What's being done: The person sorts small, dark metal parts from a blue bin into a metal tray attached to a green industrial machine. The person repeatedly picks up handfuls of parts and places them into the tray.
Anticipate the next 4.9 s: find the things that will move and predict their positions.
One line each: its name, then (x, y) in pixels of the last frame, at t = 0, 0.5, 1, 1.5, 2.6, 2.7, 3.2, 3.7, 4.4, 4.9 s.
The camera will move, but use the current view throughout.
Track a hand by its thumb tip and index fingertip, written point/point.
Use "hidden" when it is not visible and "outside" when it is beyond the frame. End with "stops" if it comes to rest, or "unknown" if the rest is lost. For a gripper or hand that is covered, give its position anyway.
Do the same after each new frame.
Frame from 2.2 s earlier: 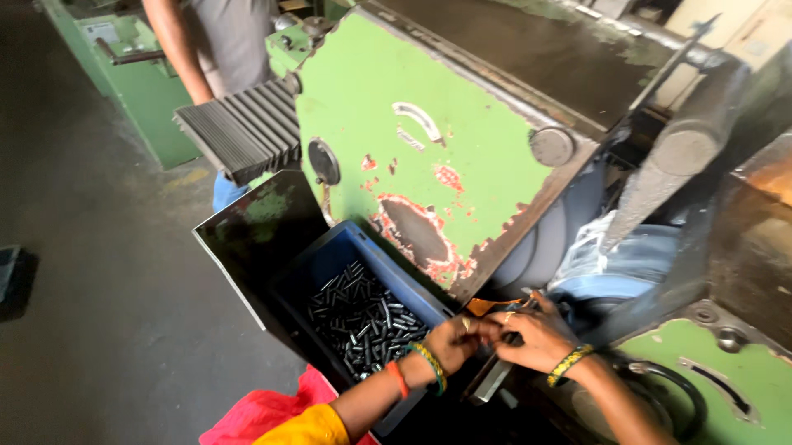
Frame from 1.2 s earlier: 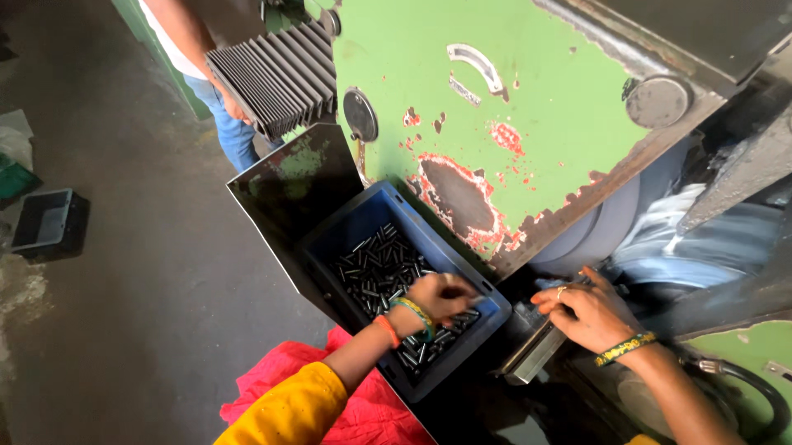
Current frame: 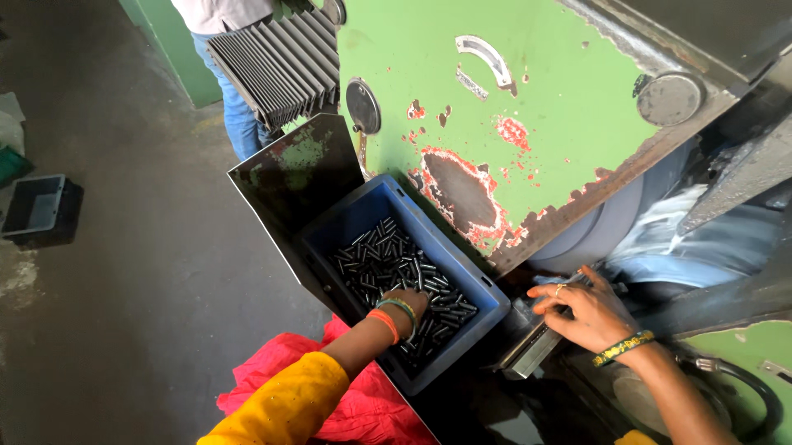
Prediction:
left hand: (411, 321)/(420, 304) (505, 335)/(507, 323) (516, 325)/(537, 316) (416, 310)/(421, 305) (516, 325)/(541, 317) (513, 323)/(548, 312) (428, 323)/(427, 311) (441, 322)/(446, 316) (523, 319)/(540, 302) (428, 326)/(434, 314)
right hand: (546, 322)/(532, 297) (553, 315)/(537, 295) (539, 337)/(531, 302) (547, 326)/(532, 299) (539, 327)/(529, 297) (536, 331)/(530, 302) (545, 324)/(531, 297) (555, 317)/(540, 299) (540, 327)/(535, 296) (550, 323)/(538, 303)

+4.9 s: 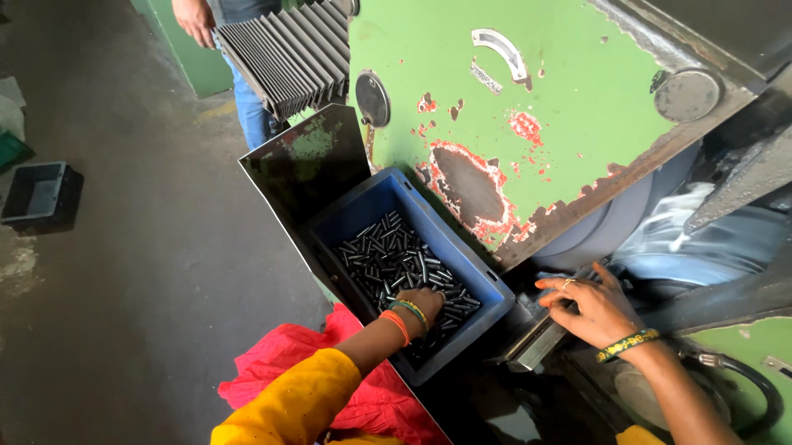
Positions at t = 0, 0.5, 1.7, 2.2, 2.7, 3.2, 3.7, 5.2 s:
small dark metal pin: hidden hidden hidden (452, 280) (552, 319) hidden hidden hidden
left hand: (430, 314)/(436, 302) (433, 308)/(438, 294) (445, 299)/(451, 293) (455, 292)/(454, 278) (542, 322)/(546, 313) (463, 293)/(466, 286) (446, 311)/(449, 301) (442, 306)/(445, 302)
right hand: (553, 311)/(542, 291) (558, 306)/(543, 279) (556, 312)/(540, 283) (560, 305)/(545, 283) (566, 295)/(549, 279) (561, 315)/(544, 286) (569, 308)/(557, 287) (567, 312)/(561, 311)

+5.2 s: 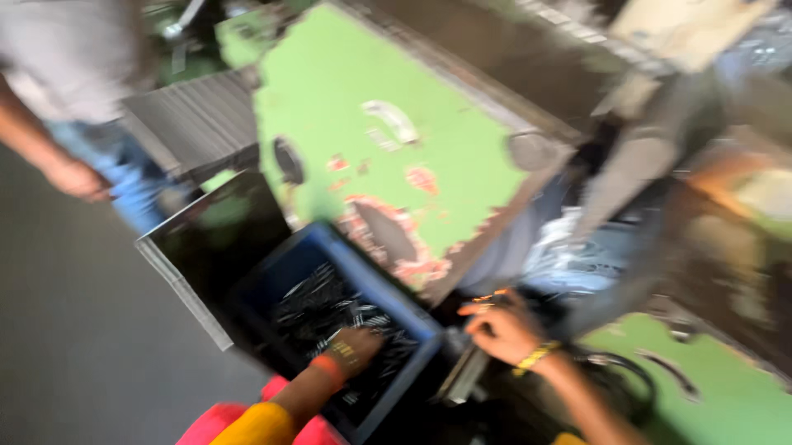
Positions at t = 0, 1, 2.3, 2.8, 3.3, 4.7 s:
left hand: (375, 346)/(377, 341) (460, 344)/(474, 334) (465, 356)/(461, 345) (435, 325)/(444, 311) (353, 336)/(354, 334) (360, 332)/(364, 326)
right hand: (481, 332)/(476, 332) (476, 341)/(468, 324) (485, 313)/(471, 299) (467, 330)/(454, 304) (473, 326)/(456, 302) (473, 326)/(456, 304)

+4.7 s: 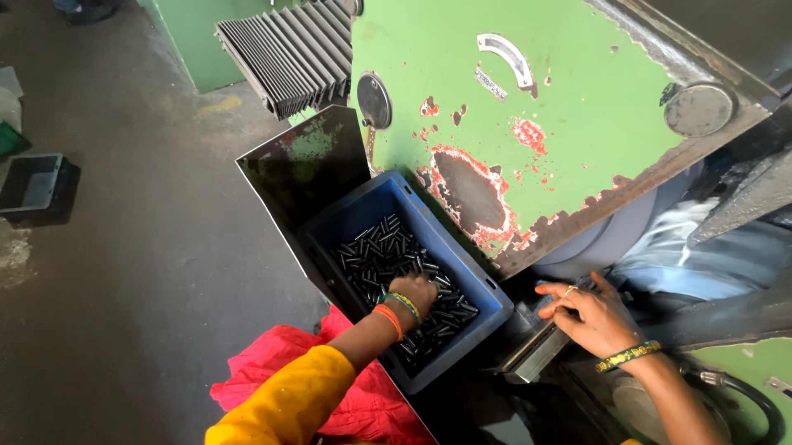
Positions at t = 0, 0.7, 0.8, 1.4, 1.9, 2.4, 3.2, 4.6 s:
small dark metal pin: hidden hidden hidden hidden (428, 269) (538, 329) hidden hidden
left hand: (424, 296)/(428, 291) (509, 331)/(507, 322) (527, 335)/(519, 326) (444, 274)/(445, 270) (426, 297)/(429, 276) (533, 336)/(529, 322) (408, 281)/(409, 277) (525, 317)/(548, 304)
right hand: (552, 314)/(535, 287) (563, 300)/(547, 283) (561, 296)/(547, 283) (551, 319)/(533, 289) (557, 312)/(539, 284) (560, 307)/(543, 287) (548, 318)/(535, 288) (545, 323)/(540, 288)

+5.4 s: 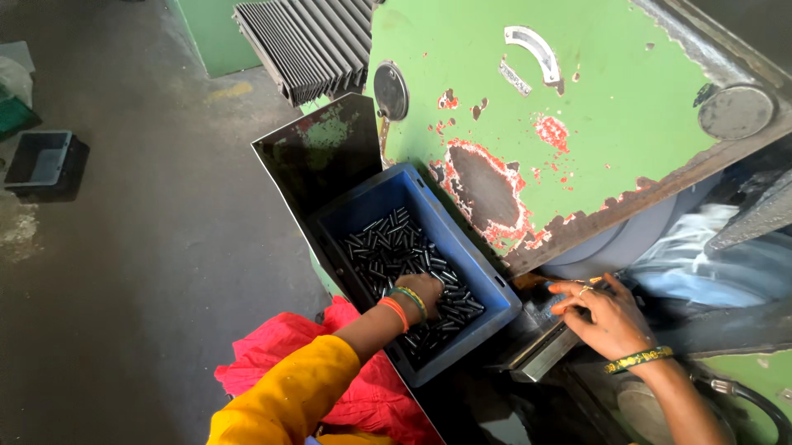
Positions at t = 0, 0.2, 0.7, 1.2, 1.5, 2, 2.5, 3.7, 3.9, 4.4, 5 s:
small dark metal pin: (438, 278) (490, 301) hidden hidden hidden hidden hidden hidden hidden hidden hidden
small dark metal pin: hidden hidden hidden hidden (455, 290) (549, 332) hidden hidden hidden hidden hidden
left hand: (435, 312)/(434, 297) (482, 307)/(483, 290) (541, 327)/(556, 316) (450, 323)/(453, 307) (452, 318)/(449, 303) (537, 340)/(538, 331) (526, 309)/(540, 299) (526, 330)/(522, 320) (542, 323)/(555, 317) (449, 319)/(464, 311) (460, 297)/(472, 284)

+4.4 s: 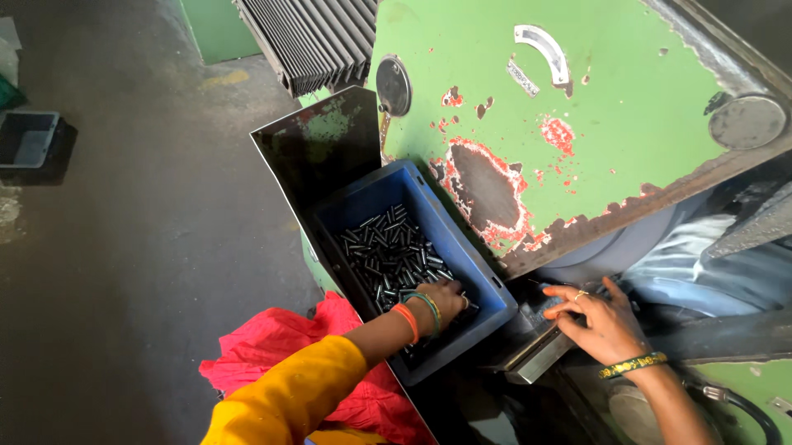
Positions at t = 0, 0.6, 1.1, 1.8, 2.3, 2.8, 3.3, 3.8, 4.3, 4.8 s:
small dark metal pin: hidden (466, 288) (557, 332) hidden hidden hidden hidden hidden hidden hidden
left hand: (446, 319)/(460, 311) (456, 297)/(469, 285) (541, 334)/(556, 327) (397, 302)/(396, 300) (404, 306)/(404, 297) (413, 330)/(409, 321) (454, 316)/(460, 303) (549, 311)/(562, 295) (426, 275)/(429, 271) (474, 287)/(479, 280)
right hand: (556, 321)/(544, 288) (568, 313)/(556, 298) (568, 309)/(556, 294) (559, 309)/(547, 283) (567, 307)/(560, 281) (568, 320)/(558, 309) (578, 316)/(567, 309) (567, 310)/(558, 295) (561, 322)/(552, 314) (578, 315)/(563, 311)

